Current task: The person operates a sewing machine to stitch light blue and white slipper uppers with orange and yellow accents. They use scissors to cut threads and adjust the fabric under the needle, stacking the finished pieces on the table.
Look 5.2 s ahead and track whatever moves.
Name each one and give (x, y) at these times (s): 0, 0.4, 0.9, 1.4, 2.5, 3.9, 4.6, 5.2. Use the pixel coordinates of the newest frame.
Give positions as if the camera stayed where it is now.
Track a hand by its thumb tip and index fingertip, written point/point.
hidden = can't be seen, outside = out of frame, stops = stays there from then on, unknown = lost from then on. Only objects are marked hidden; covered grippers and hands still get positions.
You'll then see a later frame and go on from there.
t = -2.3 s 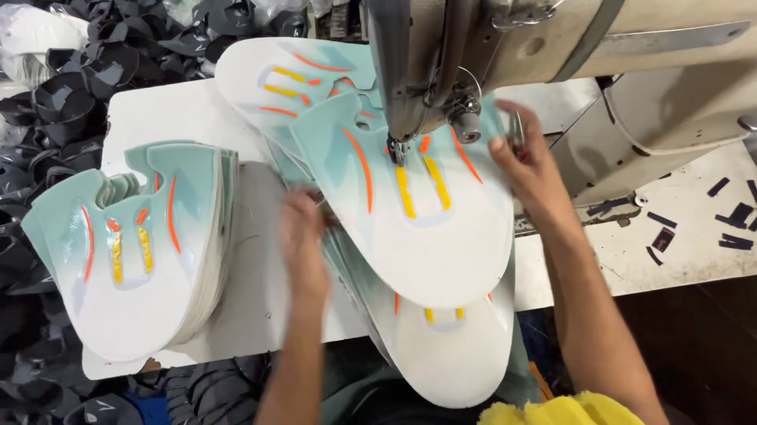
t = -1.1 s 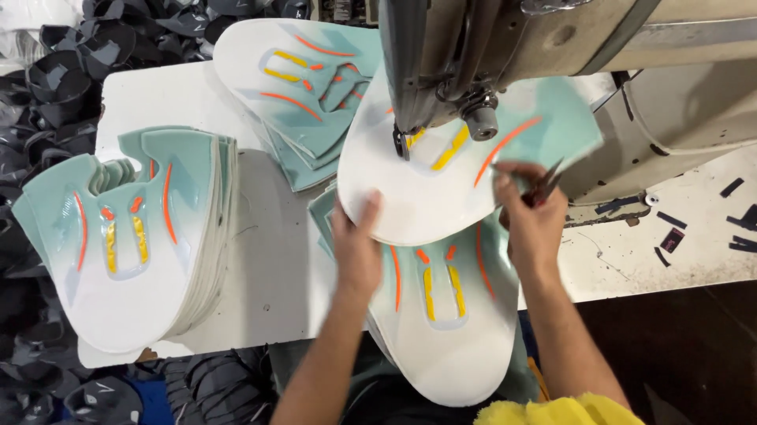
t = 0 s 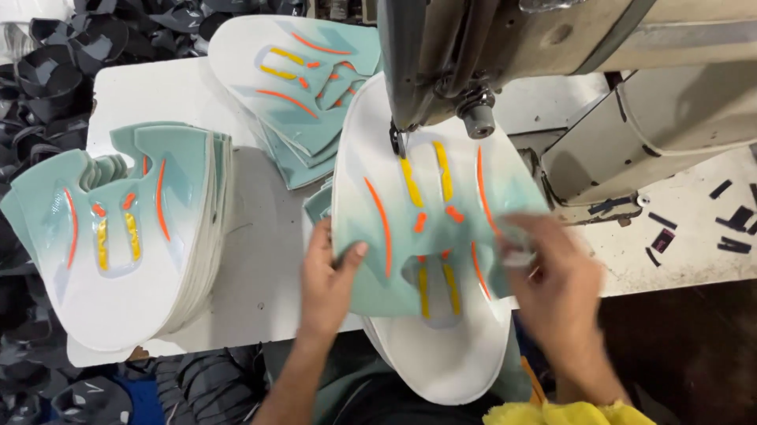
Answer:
red-handled thread snips: (516, 253) (534, 173) (538, 119) (542, 300) (538, 204) hidden (524, 127) (526, 206)
light blue and white slipper upper: (428, 183) (416, 164) (408, 116) (399, 114) (399, 114) (323, 48) (319, 41) (319, 41)
light blue and white slipper upper: (440, 297) (440, 297) (440, 297) (440, 297) (427, 211) (420, 187) (417, 156) (437, 148)
left hand: (364, 243)/(351, 220) (336, 201)/(321, 172) (310, 163)/(303, 143) (408, 320)/(365, 276) (377, 225)/(369, 196) (304, 122)/(266, 96) (383, 210)/(368, 176) (365, 184)/(360, 161)
right hand: (491, 255)/(491, 220) (491, 172)/(494, 172) (516, 121)/(507, 120) (510, 286)/(528, 249) (492, 206)/(494, 186) (486, 110)/(505, 99) (478, 140)/(483, 125) (478, 194)/(480, 177)

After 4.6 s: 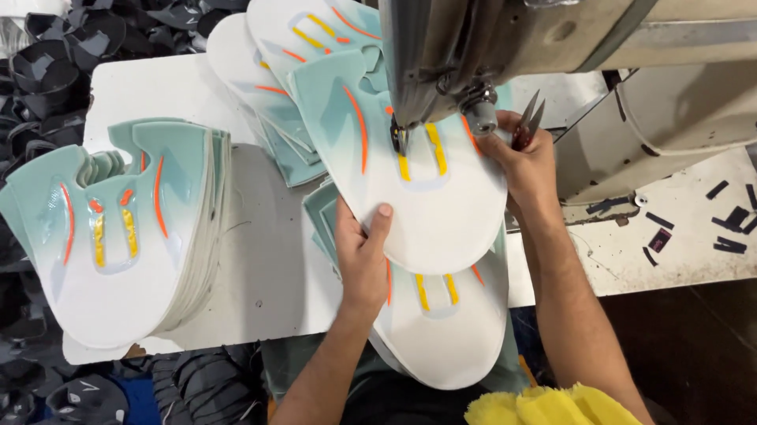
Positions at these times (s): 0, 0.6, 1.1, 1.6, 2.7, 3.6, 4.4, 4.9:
red-handled thread snips: (528, 125) (529, 204) (526, 193) (465, 289) hidden hidden (551, 215) (548, 191)
light blue and white slipper upper: (420, 153) (440, 144) (447, 140) (441, 167) (405, 121) stops
light blue and white slipper upper: (435, 295) (435, 295) (435, 295) (435, 295) (435, 295) (449, 297) (433, 231) (430, 201)
left hand: (386, 208)/(371, 173) (368, 182)/(362, 158) (380, 187)/(383, 170) (391, 238)/(379, 212) (301, 164)/(298, 146) (398, 327)/(346, 278) (378, 239)/(374, 215) (374, 199)/(371, 185)
right hand: (482, 138)/(487, 123) (480, 192)/(483, 175) (499, 190)/(508, 152) (473, 280)/(465, 230) (538, 155)/(529, 141) (494, 294)/(517, 258) (501, 231)/(503, 217) (497, 194)/(497, 181)

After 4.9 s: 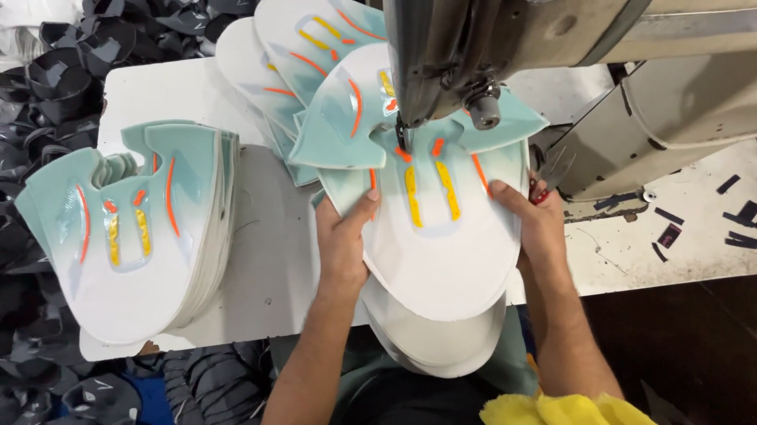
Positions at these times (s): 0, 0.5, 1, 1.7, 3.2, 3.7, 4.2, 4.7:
red-handled thread snips: (549, 183) (559, 83) (551, 110) (540, 145) (539, 200) (464, 273) (537, 182) (538, 122)
light blue and white slipper upper: (396, 97) (386, 90) (372, 65) (310, 53) stops
light blue and white slipper upper: (431, 195) (428, 172) (428, 172) (425, 181) (443, 138) (443, 158) (421, 166) (417, 129)
left hand: (374, 193)/(372, 180) (273, 94)/(282, 86) (339, 79)/(331, 33) (398, 244)/(373, 206) (383, 189)/(387, 176) (414, 234)/(402, 209) (340, 202)/(327, 175) (334, 149)/(324, 127)
right hand: (497, 186)/(497, 174) (541, 79)/(534, 84) (444, 115)/(444, 84) (487, 152)/(492, 135) (514, 190)/(516, 157) (467, 267)/(464, 216) (497, 190)/(508, 177) (496, 131)/(496, 133)

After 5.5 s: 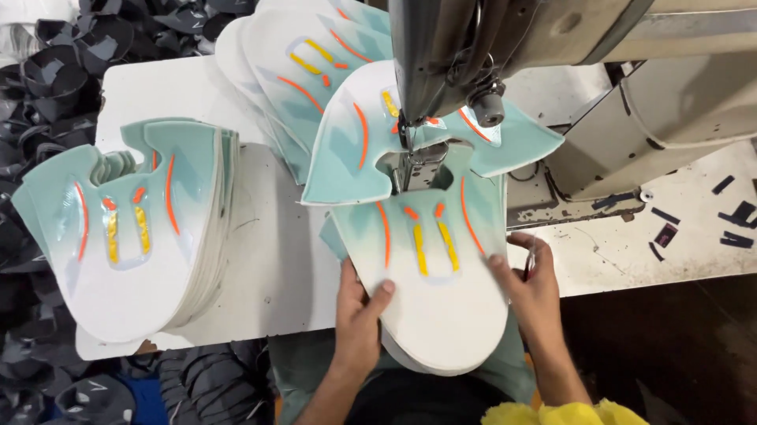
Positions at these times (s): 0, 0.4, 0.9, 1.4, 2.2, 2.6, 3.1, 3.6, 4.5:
red-handled thread snips: (529, 262) (549, 219) (543, 183) (573, 119) (549, 142) (537, 154) (523, 108) (541, 145) (508, 237)
light blue and white slipper upper: (402, 116) (402, 116) (402, 116) (402, 116) (292, 36) (289, 52) stops
light blue and white slipper upper: (434, 248) (438, 230) (429, 196) (426, 168) (426, 168) (428, 174) (424, 141) (432, 129) (442, 149)
left hand: (391, 286)/(371, 249) (381, 237)/(371, 204) (373, 199)/(360, 169) (279, 150)/(291, 132) (281, 97)/(252, 63) (404, 239)/(389, 209) (398, 192)/(387, 168) (369, 154)/(372, 138) (386, 194)/(383, 175)
right hand: (493, 260)/(510, 241) (499, 224)/(500, 207) (492, 183)/(491, 166) (581, 100)/(560, 108) (493, 95)/(503, 74) (486, 161)/(485, 141) (488, 123)/(486, 107) (494, 148)/(498, 138) (472, 229)/(483, 194)

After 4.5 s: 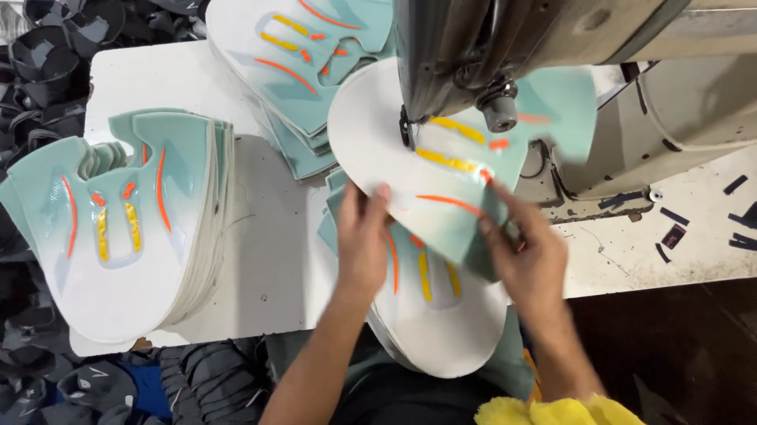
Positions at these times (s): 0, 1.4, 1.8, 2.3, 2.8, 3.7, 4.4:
red-handled thread snips: (516, 240) (545, 105) (512, 303) (503, 281) (530, 255) (550, 170) hidden
light blue and white slipper upper: (452, 148) (415, 129) (394, 131) (394, 131) (394, 131) (394, 131) (381, 92)
light blue and white slipper upper: (439, 281) (439, 281) (435, 290) (434, 283) (425, 274) (430, 199) (428, 171)
left hand: (388, 192)/(386, 171) (318, 153)/(306, 129) (402, 317)/(348, 273) (379, 303)/(357, 253) (365, 299)/(355, 245) (375, 211)/(369, 179) (328, 93)/(322, 65)
right hand: (478, 229)/(491, 193) (512, 124)/(508, 120) (487, 290)/(508, 259) (479, 277)/(503, 251) (495, 255)/(490, 244) (500, 171)/(497, 164) (509, 79)/(517, 66)

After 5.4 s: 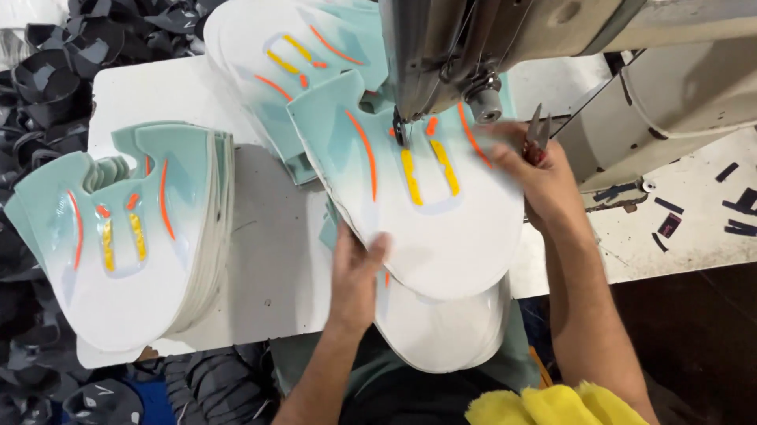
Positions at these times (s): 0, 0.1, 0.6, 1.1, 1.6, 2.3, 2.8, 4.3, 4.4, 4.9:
red-handled thread snips: (536, 137) (534, 139) (523, 120) (527, 102) (506, 267) (483, 242) (561, 205) (540, 172) (541, 161) (530, 103)
light blue and white slipper upper: (427, 174) (426, 170) (420, 152) (424, 121) (444, 145) (442, 146) (426, 171) (422, 156) (422, 146) (408, 115)
left hand: (367, 232)/(364, 197) (401, 238)/(383, 203) (385, 210)/(367, 177) (374, 165)/(365, 139) (388, 212)/(379, 189) (420, 239)/(404, 202) (350, 226)/(343, 195) (352, 196)/(330, 163) (350, 185)/(327, 153) (338, 144)/(316, 116)
right hand: (497, 143)/(497, 118) (482, 154)/(479, 133) (479, 131)/(482, 121) (486, 119)/(486, 100) (475, 246)/(473, 220) (463, 230)/(474, 192) (531, 202)/(531, 177) (497, 174)/(503, 169) (494, 165)/(501, 161) (493, 123)/(494, 118)

